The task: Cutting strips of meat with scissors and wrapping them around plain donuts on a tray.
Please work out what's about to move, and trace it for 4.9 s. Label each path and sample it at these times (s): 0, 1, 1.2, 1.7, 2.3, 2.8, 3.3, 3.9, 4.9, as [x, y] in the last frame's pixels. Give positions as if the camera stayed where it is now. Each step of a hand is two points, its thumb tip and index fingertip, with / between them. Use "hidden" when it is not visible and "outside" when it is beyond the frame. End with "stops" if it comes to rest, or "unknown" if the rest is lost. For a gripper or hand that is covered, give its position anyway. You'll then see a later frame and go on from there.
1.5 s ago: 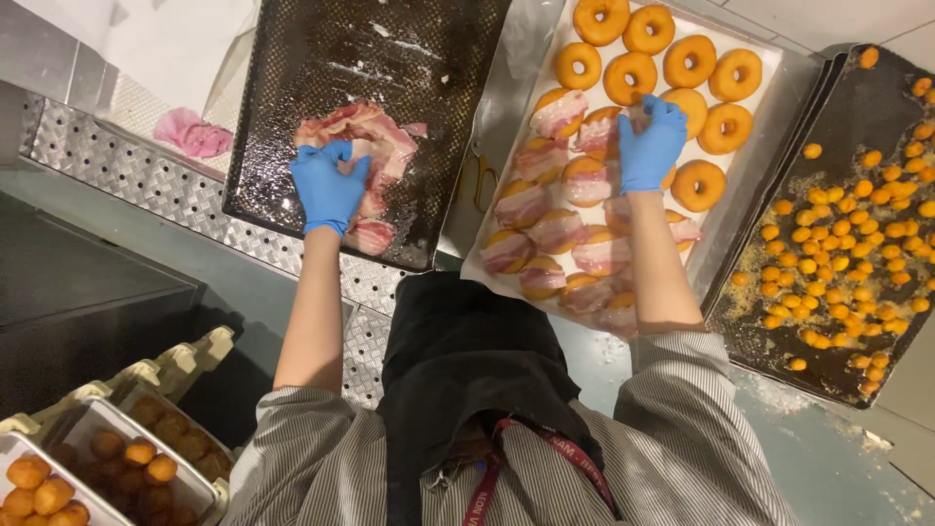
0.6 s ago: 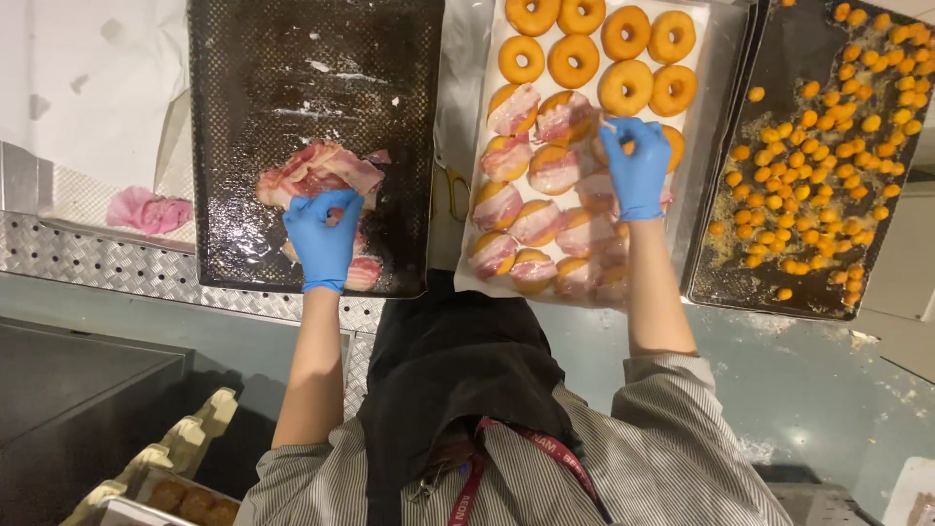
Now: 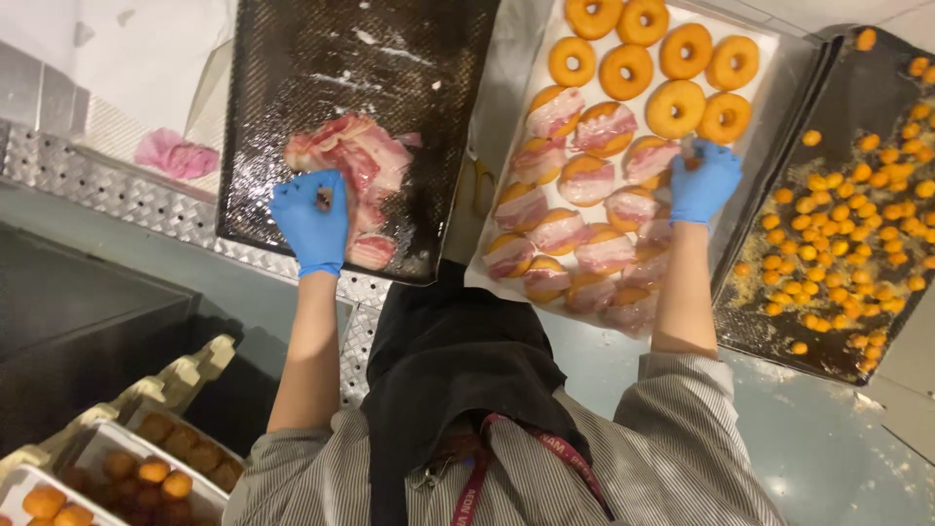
bacon strip: hidden hidden hidden [374, 147] [722, 195] [688, 176] stops
bacon strip: hidden hidden hidden hidden hidden hidden [393, 170] [594, 55] [566, 61]
left hand: [342, 180]/[334, 178] [373, 126]/[353, 136] [367, 122]/[350, 131] [357, 147]/[352, 137] [377, 130]/[370, 142] [374, 156]/[365, 158] [383, 180]/[379, 172] [340, 210]/[335, 209] [407, 141]/[403, 135]
right hand: [677, 157]/[692, 149] [521, 192]/[525, 183] [506, 190]/[509, 181] [367, 166]/[371, 122] [729, 194]/[730, 198] [707, 158]/[724, 152] [401, 180]/[399, 159] [609, 42]/[616, 44] [511, 124]/[518, 105]

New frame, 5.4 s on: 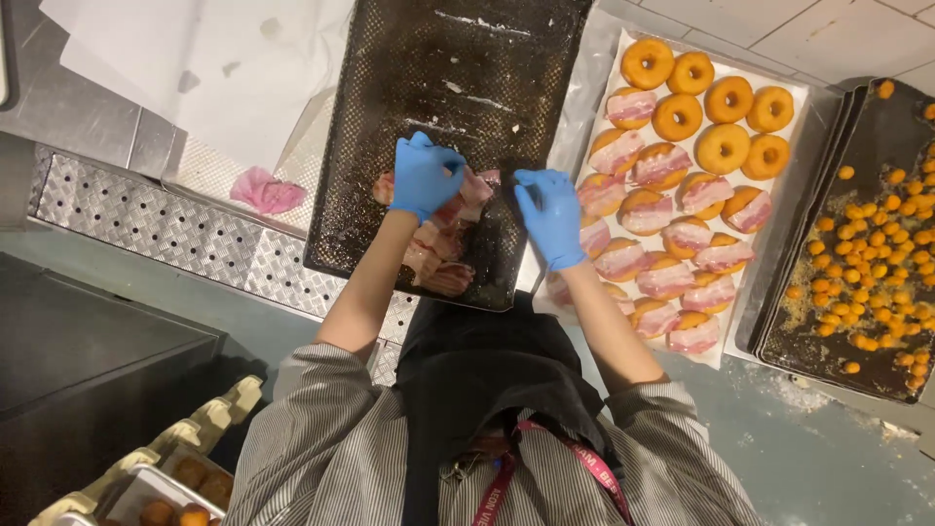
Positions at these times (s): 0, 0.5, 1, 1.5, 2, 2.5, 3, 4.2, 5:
bacon strip: hidden [468, 186] [466, 193] [483, 188] [672, 134] [680, 114] [684, 105] stops
bacon strip: hidden hidden hidden hidden hidden hidden [435, 178] [724, 144] [731, 139]
left hand: [460, 167]/[462, 166] [447, 179]/[442, 180] [460, 194]/[456, 188] [426, 212]/[419, 215] [428, 210]/[420, 213] [426, 225]/[417, 226] [414, 212]/[410, 208] [409, 223]/[397, 206] [439, 211]/[419, 197]
right hand: [518, 189]/[520, 175] [482, 194]/[487, 185] [478, 199]/[480, 198] [506, 187]/[505, 187] [701, 123]/[704, 125] [708, 93]/[709, 91] [455, 186]/[443, 165] [741, 132]/[748, 119] [510, 199]/[510, 184]

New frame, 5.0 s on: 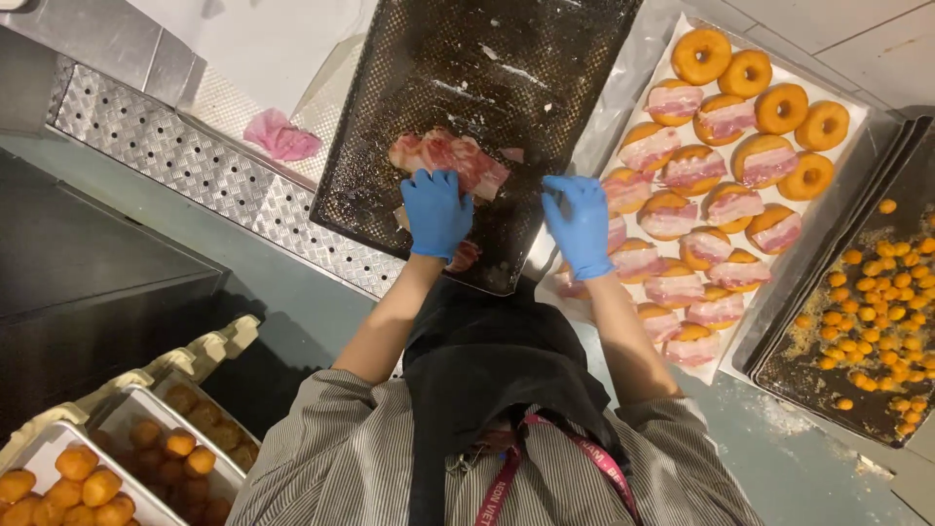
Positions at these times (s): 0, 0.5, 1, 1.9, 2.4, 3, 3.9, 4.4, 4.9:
bacon strip: hidden hidden [453, 154] [854, 177] [827, 181] [815, 176] stops
bacon strip: hidden hidden hidden hidden hidden hidden [513, 121] [710, 93] [714, 51]
left hand: [468, 196]/[449, 179] [464, 197]/[453, 183] [439, 164]/[438, 159] [488, 186]/[475, 179] [486, 185]/[475, 180] [457, 177]/[455, 170] [483, 187]/[467, 171] [463, 160]/[444, 154] [448, 167]/[430, 162]
right hand: [546, 197]/[549, 181] [494, 196]/[494, 182] [449, 176]/[450, 130] [867, 175]/[875, 176] [843, 171]/[856, 166] [623, 165]/[624, 154] [522, 117]/[524, 107] [745, 83]/[748, 86] [745, 36]/[751, 35]

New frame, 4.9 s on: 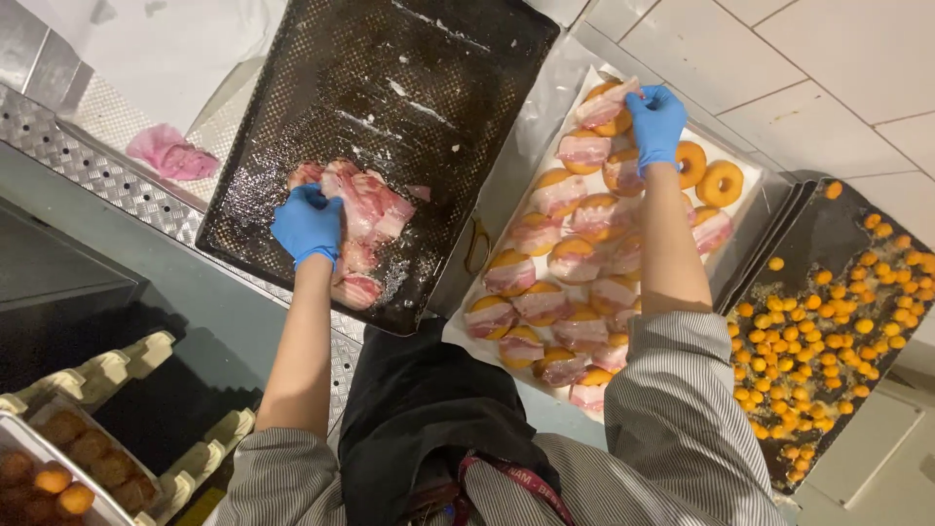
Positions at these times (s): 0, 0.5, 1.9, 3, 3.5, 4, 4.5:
left hand: [337, 198]/[319, 191] [322, 184]/[313, 190] [337, 224]/[323, 209] [338, 211]/[330, 196] [338, 194]/[335, 191] [321, 189]/[323, 183] [311, 185]/[314, 182]
right hand: [631, 93]/[637, 93] [544, 103]/[553, 89] [658, 144]/[666, 148] [575, 149]/[595, 130] [383, 206]/[381, 189] [346, 199]/[342, 158] [340, 204]/[348, 195]

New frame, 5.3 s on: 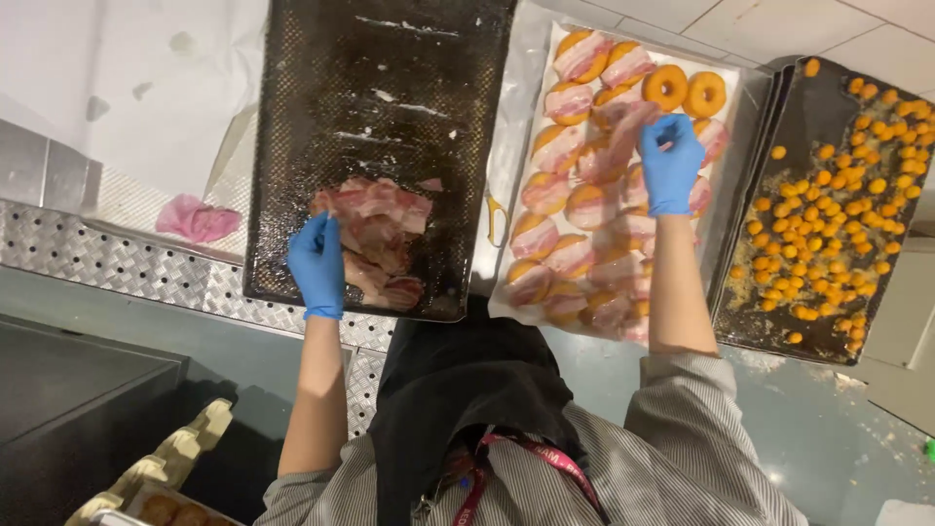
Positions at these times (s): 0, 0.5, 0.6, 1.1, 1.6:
bacon strip: [628, 131] [673, 90] [673, 88] [662, 86] [662, 86]
bacon strip: hidden hidden hidden [375, 201] [472, 184]
left hand: [334, 222]/[329, 215] [339, 245]/[335, 239] [336, 248]/[331, 242] [360, 229]/[358, 218] [357, 228]/[352, 218]
right hand: [646, 125]/[657, 128] [689, 83]/[699, 83] [687, 82]/[707, 76] [389, 218]/[376, 173] [499, 173]/[499, 164]

